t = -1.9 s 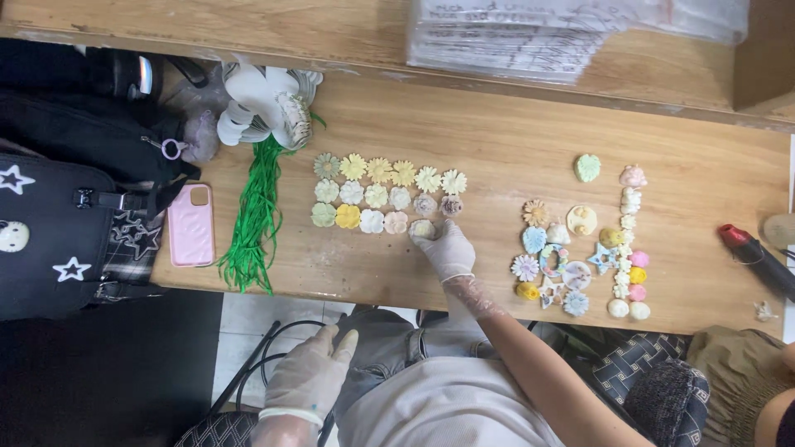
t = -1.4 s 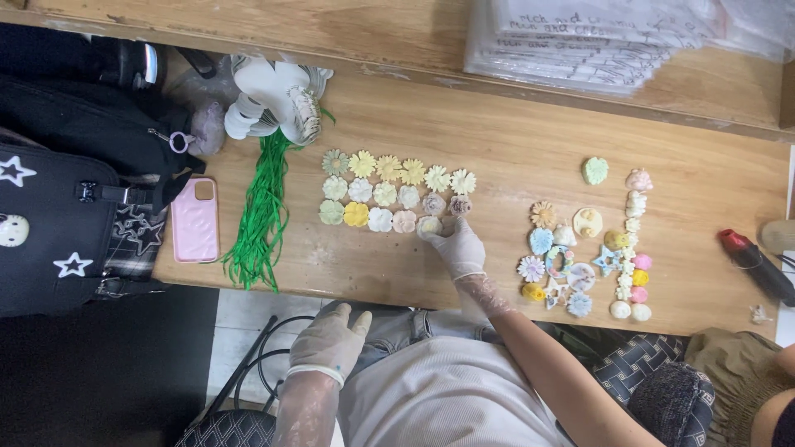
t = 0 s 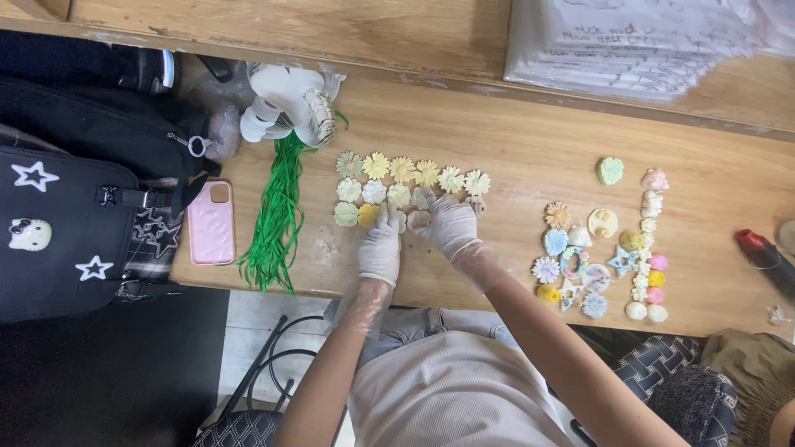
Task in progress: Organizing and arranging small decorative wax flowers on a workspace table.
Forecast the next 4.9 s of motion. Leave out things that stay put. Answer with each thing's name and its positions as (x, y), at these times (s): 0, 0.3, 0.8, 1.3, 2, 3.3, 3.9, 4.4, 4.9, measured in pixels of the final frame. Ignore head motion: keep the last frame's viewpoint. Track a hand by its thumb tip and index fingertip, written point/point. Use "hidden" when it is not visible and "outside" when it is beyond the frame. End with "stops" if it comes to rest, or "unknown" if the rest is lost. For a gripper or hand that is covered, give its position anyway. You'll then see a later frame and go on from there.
green wax heart: (609, 170) (609, 170) (609, 170) (609, 170) (609, 170) (606, 167) (490, 135) (374, 136) (354, 137)
left hand: (395, 232)/(392, 202) (391, 245)/(399, 215) (430, 250)/(428, 216) (469, 279)/(470, 251) (476, 294)/(472, 267) (398, 310)/(383, 290) (384, 275)/(367, 256) (365, 300)/(346, 285) (347, 314)/(327, 302)
right hand: (414, 224)/(426, 187) (414, 224)/(427, 187) (513, 269)/(516, 248) (624, 310)/(640, 304) (586, 299)/(591, 279) (593, 169)/(609, 158) (490, 143)/(488, 131) (374, 142)/(363, 123) (357, 133)/(343, 133)

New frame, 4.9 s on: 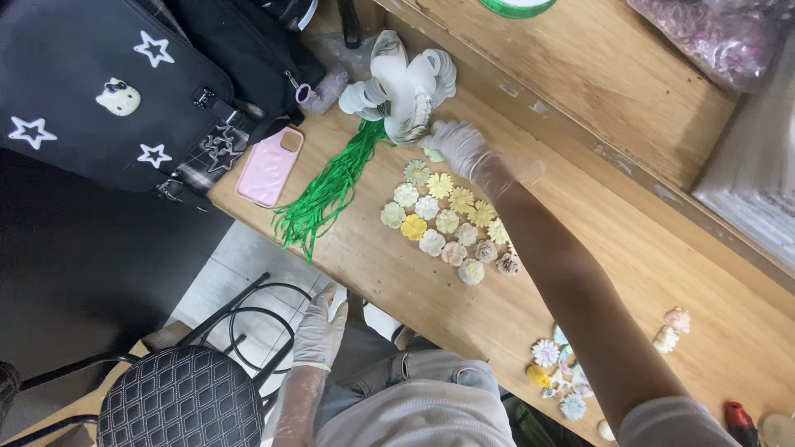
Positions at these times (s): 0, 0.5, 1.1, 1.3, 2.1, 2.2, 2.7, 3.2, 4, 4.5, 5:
orange wax daisy: (577, 318) (577, 318) (577, 318) (577, 318) (565, 308) (574, 305) (501, 183) (455, 156) (457, 163) (458, 171) (458, 171)
left hand: (344, 306)/(331, 285) (344, 307)/(331, 286) (376, 294)/(369, 274) (404, 281)/(397, 261) (407, 325)/(403, 300) (407, 325)/(404, 301) (386, 311)/(379, 288) (339, 318)/(329, 298) (347, 309)/(340, 288) (388, 293)/(385, 270) (471, 317)/(475, 292)
right hand: (439, 152)/(426, 145) (435, 152)/(421, 149) (586, 261)/(599, 242) (684, 371)/(700, 361) (555, 314)/(583, 310) (562, 309)/(592, 306) (499, 193)/(508, 183) (446, 167)/(460, 150) (465, 160)/(460, 149) (603, 258)/(607, 244) (553, 366)/(575, 372)

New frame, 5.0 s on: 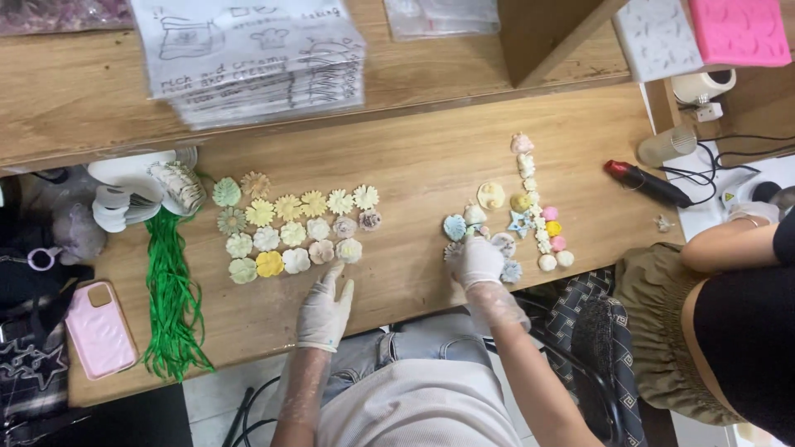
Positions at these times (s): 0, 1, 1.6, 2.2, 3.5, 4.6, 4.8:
lavender wax daisy: (452, 252) (330, 178) (268, 179) (283, 179) stops
blue wax daisy: (511, 271) hidden hidden hidden (508, 263) (510, 237) (468, 208)
left hand: (349, 284)/(337, 263) (299, 325)/(280, 308) (262, 363)/(239, 353) (263, 354)/(238, 342) (365, 308)/(352, 288) (390, 306)/(377, 285) (371, 310)/(358, 289)
right hand: (450, 253)/(469, 241) (325, 189)/(339, 178) (259, 180)/(264, 170) (272, 179)/(292, 165) (495, 278)/(513, 261) (503, 238)/(517, 238) (462, 214)/(469, 208)

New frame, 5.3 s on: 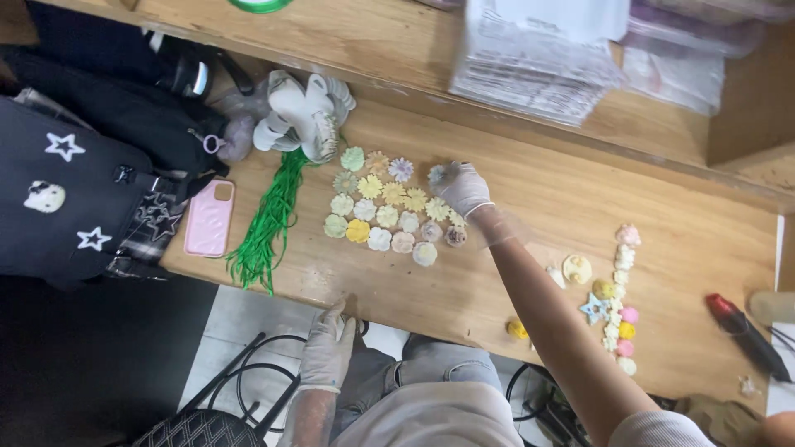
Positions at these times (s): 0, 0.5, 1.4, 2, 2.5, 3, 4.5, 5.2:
blue wax heart: (545, 276) (545, 276) (545, 276) (533, 279) (547, 272) (482, 188) (457, 188) (457, 188)
left hand: (352, 322)/(341, 302) (331, 332)/(315, 314) (390, 293)/(384, 270) (417, 301)/(412, 275) (406, 299)/(400, 276) (375, 302)/(363, 278) (376, 290)/(370, 267) (452, 318)/(452, 294)
right hand: (431, 181)/(441, 171) (423, 176)/(423, 154) (596, 257)/(599, 236) (542, 279)/(543, 266) (540, 283)/(546, 265) (483, 189)/(487, 185) (556, 195)/(561, 188) (718, 345)/(720, 329)

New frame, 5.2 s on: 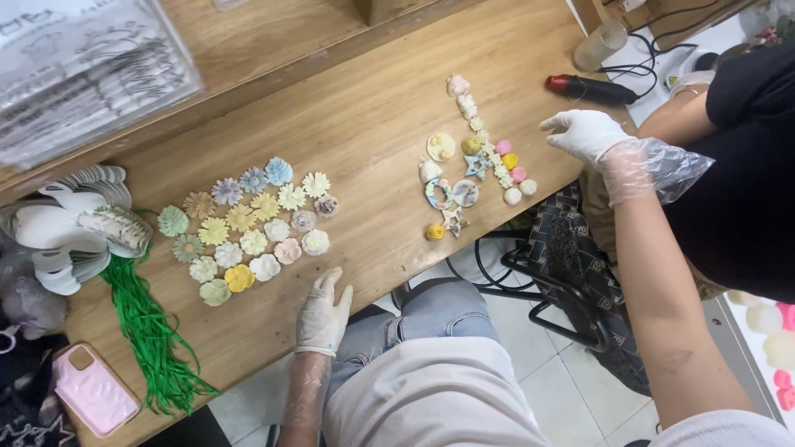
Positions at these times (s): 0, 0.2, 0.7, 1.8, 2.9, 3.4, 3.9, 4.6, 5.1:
olive-yellow wax bud: (472, 145) (472, 145) (469, 145) (333, 160) (300, 167) (305, 159) stops
golden-yellow wax bud: (435, 231) (435, 231) (435, 231) (435, 231) (435, 231) (435, 231) (427, 245) (349, 221) (341, 217)
left hand: (348, 289)/(335, 270) (364, 296)/(350, 280) (379, 298)/(361, 284) (321, 345)/(301, 335) (278, 343)/(256, 334) (301, 326)/(284, 315) (360, 285)/(345, 272) (306, 306)/(294, 291) (339, 267)/(331, 255)
right hand: (547, 142)/(543, 128) (543, 138)/(537, 125) (480, 154)/(476, 133) (331, 172)/(325, 155) (303, 172)/(294, 160) (387, 159)/(383, 135) (432, 261)/(428, 238) (336, 234)/(347, 214) (332, 231)/(342, 210)

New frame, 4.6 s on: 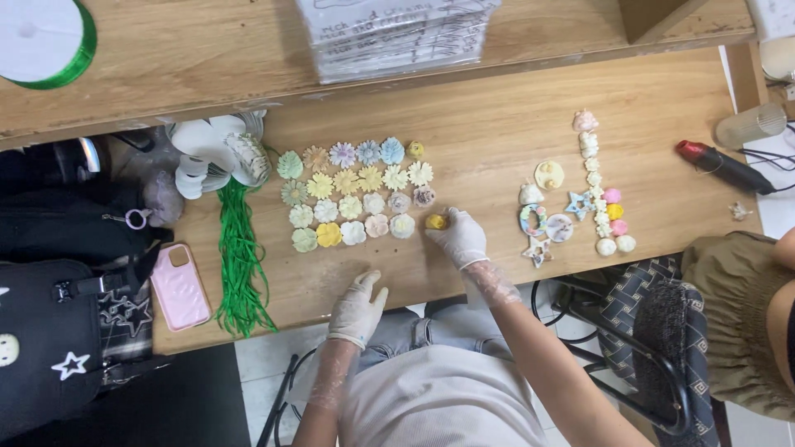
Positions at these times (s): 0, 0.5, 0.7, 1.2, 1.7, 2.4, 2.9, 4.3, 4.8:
golden-yellow wax bud: (436, 222) (428, 216) (427, 215) (427, 214) (425, 215) (429, 217) (450, 252) stops
left hand: (384, 291)/(374, 273) (420, 263)/(411, 249) (422, 257)/(412, 245) (423, 255)/(410, 237) (428, 267)/(416, 249) outside (418, 309)/(394, 302) (452, 322)/(432, 312) (481, 340)/(457, 331)
right hand: (428, 231)/(442, 215) (424, 227)/(437, 210) (425, 229)/(438, 212) (422, 225)/(436, 211) (420, 229)/(435, 209) (425, 225)/(435, 211) (449, 260)/(451, 241) (448, 274)/(446, 246) (449, 269)/(445, 243)

